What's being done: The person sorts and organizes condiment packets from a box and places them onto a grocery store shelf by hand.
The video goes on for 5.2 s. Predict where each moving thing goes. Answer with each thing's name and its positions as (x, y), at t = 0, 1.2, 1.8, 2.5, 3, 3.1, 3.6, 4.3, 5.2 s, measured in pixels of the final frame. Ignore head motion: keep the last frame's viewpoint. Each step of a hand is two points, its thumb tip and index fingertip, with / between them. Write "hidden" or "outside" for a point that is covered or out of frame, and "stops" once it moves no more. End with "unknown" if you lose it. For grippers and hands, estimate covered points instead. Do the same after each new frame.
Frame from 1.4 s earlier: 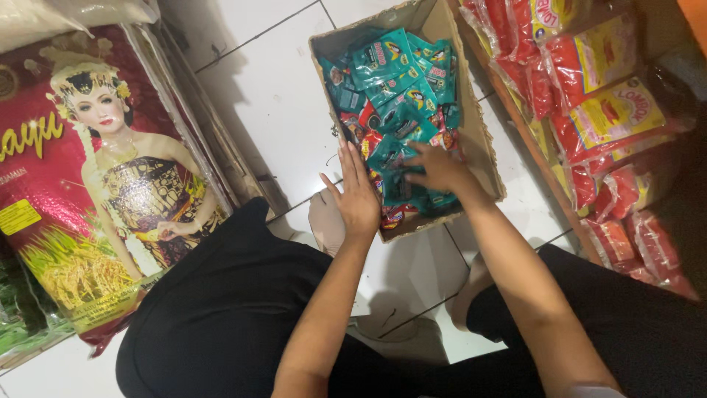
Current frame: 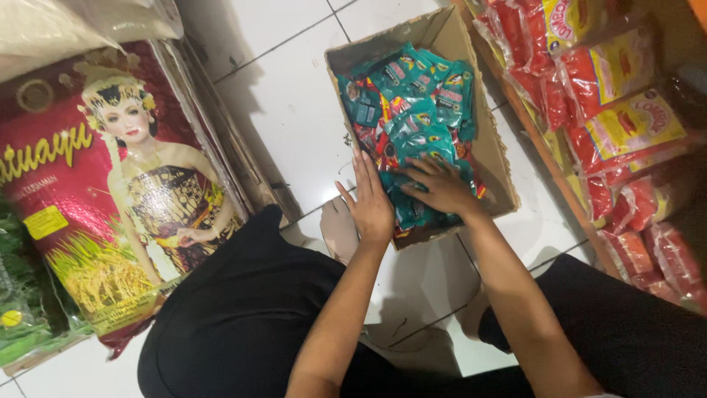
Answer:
red ABC soy sauce pouch: hidden (456, 149) (392, 160) (374, 143) (373, 137) (373, 138) (373, 137) (375, 146) (377, 187)
left hand: (373, 191)/(362, 154) (386, 164)/(381, 150) (389, 157)/(392, 147) (371, 161)/(368, 132) (371, 166)/(376, 135) (371, 167)/(376, 136) (369, 166)/(371, 131) (365, 154)/(366, 135) (363, 158)/(365, 159)
right hand: (404, 188)/(396, 168) (487, 163)/(478, 147) (452, 116)/(466, 99) (449, 126)/(459, 110) (398, 93)/(389, 56) (417, 80)/(401, 59) (401, 122)/(408, 88) (461, 118)/(461, 97) (399, 143)/(402, 133)

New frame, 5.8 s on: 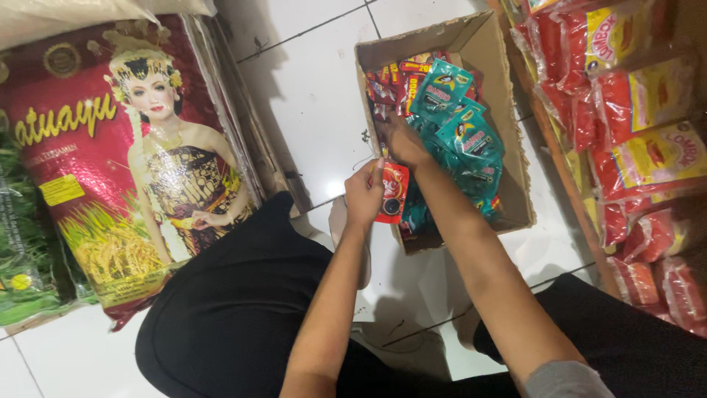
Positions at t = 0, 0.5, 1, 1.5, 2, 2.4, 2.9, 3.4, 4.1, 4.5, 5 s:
open cardboard box of sachets: (444, 130) (444, 130) (444, 130) (444, 130) (444, 130) (444, 130) (444, 130) (444, 130) (458, 123) (453, 90) (454, 64)
red ABC soy sauce pouch: (391, 192) (385, 198) (428, 178) (595, 150) (695, 85) (684, 101) outside outside outside outside outside
red ABC soy sauce pouch: hidden (441, 121) (466, 127) (631, 109) outside outside outside stops
left hand: (381, 162)/(384, 163) (376, 169)/(389, 169) (418, 141)/(419, 161) outside outside outside outside outside (390, 71)/(386, 3) (366, 36)/outside (328, 33)/(327, 10)
right hand: (379, 131)/(376, 123) (448, 132)/(458, 127) (521, 155)/(536, 121) outside outside outside outside outside (470, 195)/(488, 195) (503, 165)/(534, 173) (553, 130)/(546, 142)

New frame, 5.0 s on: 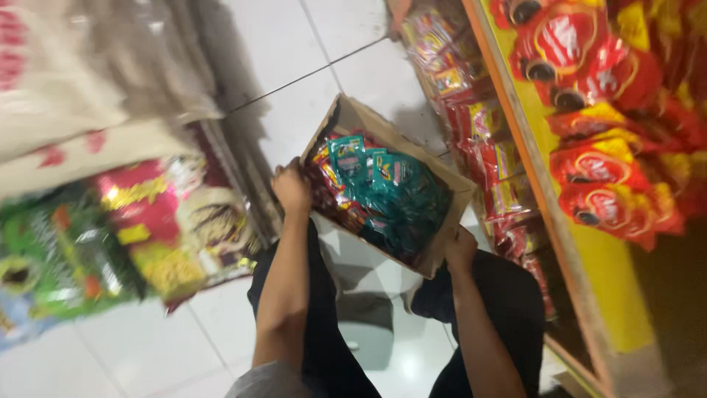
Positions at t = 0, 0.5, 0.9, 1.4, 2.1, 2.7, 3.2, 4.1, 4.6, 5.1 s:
open cardboard box of sachets: (383, 186) (361, 340) hidden hidden hidden hidden hidden hidden hidden hidden
left hand: (301, 175)/(298, 159) outside/(117, 395) unknown
right hand: (449, 225)/(449, 228) (558, 232)/(553, 218) outside unknown

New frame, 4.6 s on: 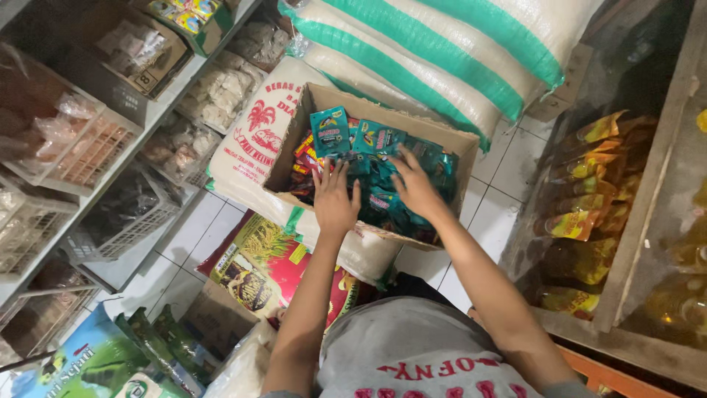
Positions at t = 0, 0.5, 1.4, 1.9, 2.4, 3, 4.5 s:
open cardboard box of sachets: (373, 166) (373, 166) (373, 166) (373, 166) (373, 166) (373, 166) (387, 256)
left hand: (357, 181)/(347, 163) (357, 186)/(356, 175) (354, 188)/(353, 179) (348, 181)/(342, 173) (346, 189)/(340, 190) (330, 182)/(328, 180) (294, 239)/(289, 225)
right hand: (397, 181)/(391, 152) (391, 186)/(400, 160) (382, 172)/(390, 147) (377, 192)/(387, 172) (397, 164)/(405, 151) (395, 191)/(400, 167) (477, 306)/(477, 299)

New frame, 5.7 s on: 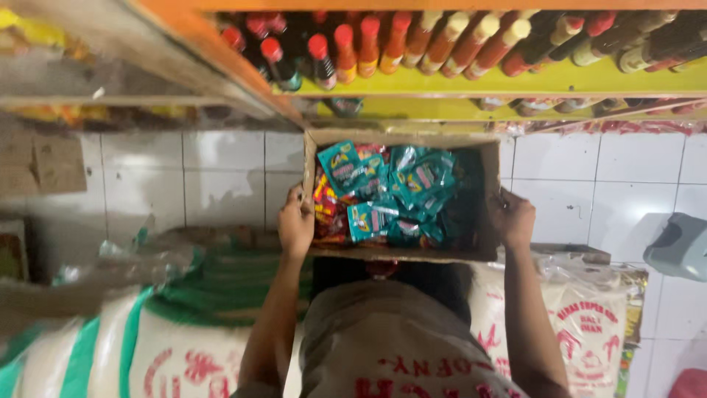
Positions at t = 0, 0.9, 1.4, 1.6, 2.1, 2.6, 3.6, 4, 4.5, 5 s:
open cardboard box of sachets: (400, 196) (383, 166) (374, 169) (369, 165) (365, 150) stops
small teal Bango sachet: hidden hidden hidden hidden hidden hidden (370, 129) (333, 129) (307, 101) (313, 106)
left hand: (308, 197)/(304, 185) (307, 161)/(305, 149) (298, 149)/(301, 131) (296, 150)/(297, 130) (330, 146)/(329, 126) (347, 140)/(346, 115) (343, 146)/(334, 108) (329, 157)/(323, 107) (304, 136)/(302, 100) (283, 120)/(299, 103)
right hand: (492, 193)/(496, 186) (454, 154)/(458, 156) (430, 174)/(429, 168) (413, 171)/(411, 162) (393, 149)/(391, 145) (373, 147)/(389, 131) (377, 128)/(377, 129) (339, 129)/(343, 127) (297, 119)/(302, 104) (294, 132)/(311, 99)

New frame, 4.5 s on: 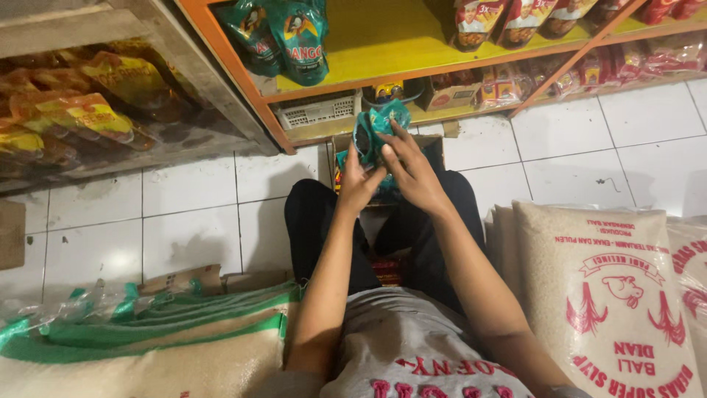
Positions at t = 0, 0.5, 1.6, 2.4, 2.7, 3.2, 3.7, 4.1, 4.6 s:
small teal Bango sachet: (383, 130) (397, 132) (440, 142) (413, 163) (414, 169) (393, 151) (385, 126) (362, 88) (354, 64)
small teal Bango sachet: (370, 135) (374, 144) (417, 126) (389, 155) (385, 157) (365, 132) (352, 128) (331, 139) (347, 129)
left hand: (387, 166)/(371, 132) (372, 156)/(371, 137) (378, 143)/(360, 126) (396, 159)/(398, 160) (389, 156)/(393, 159) (368, 132)/(374, 136) (353, 120)/(352, 123) (326, 129)/(326, 134) (343, 118)/(344, 124)
right hand: (388, 149)/(382, 134) (388, 163)/(398, 125) (436, 143)/(449, 128) (417, 158)/(432, 149) (438, 140)/(432, 145) (408, 150)/(410, 151) (399, 119)/(392, 126) (372, 85)/(368, 87) (355, 77)/(364, 66)

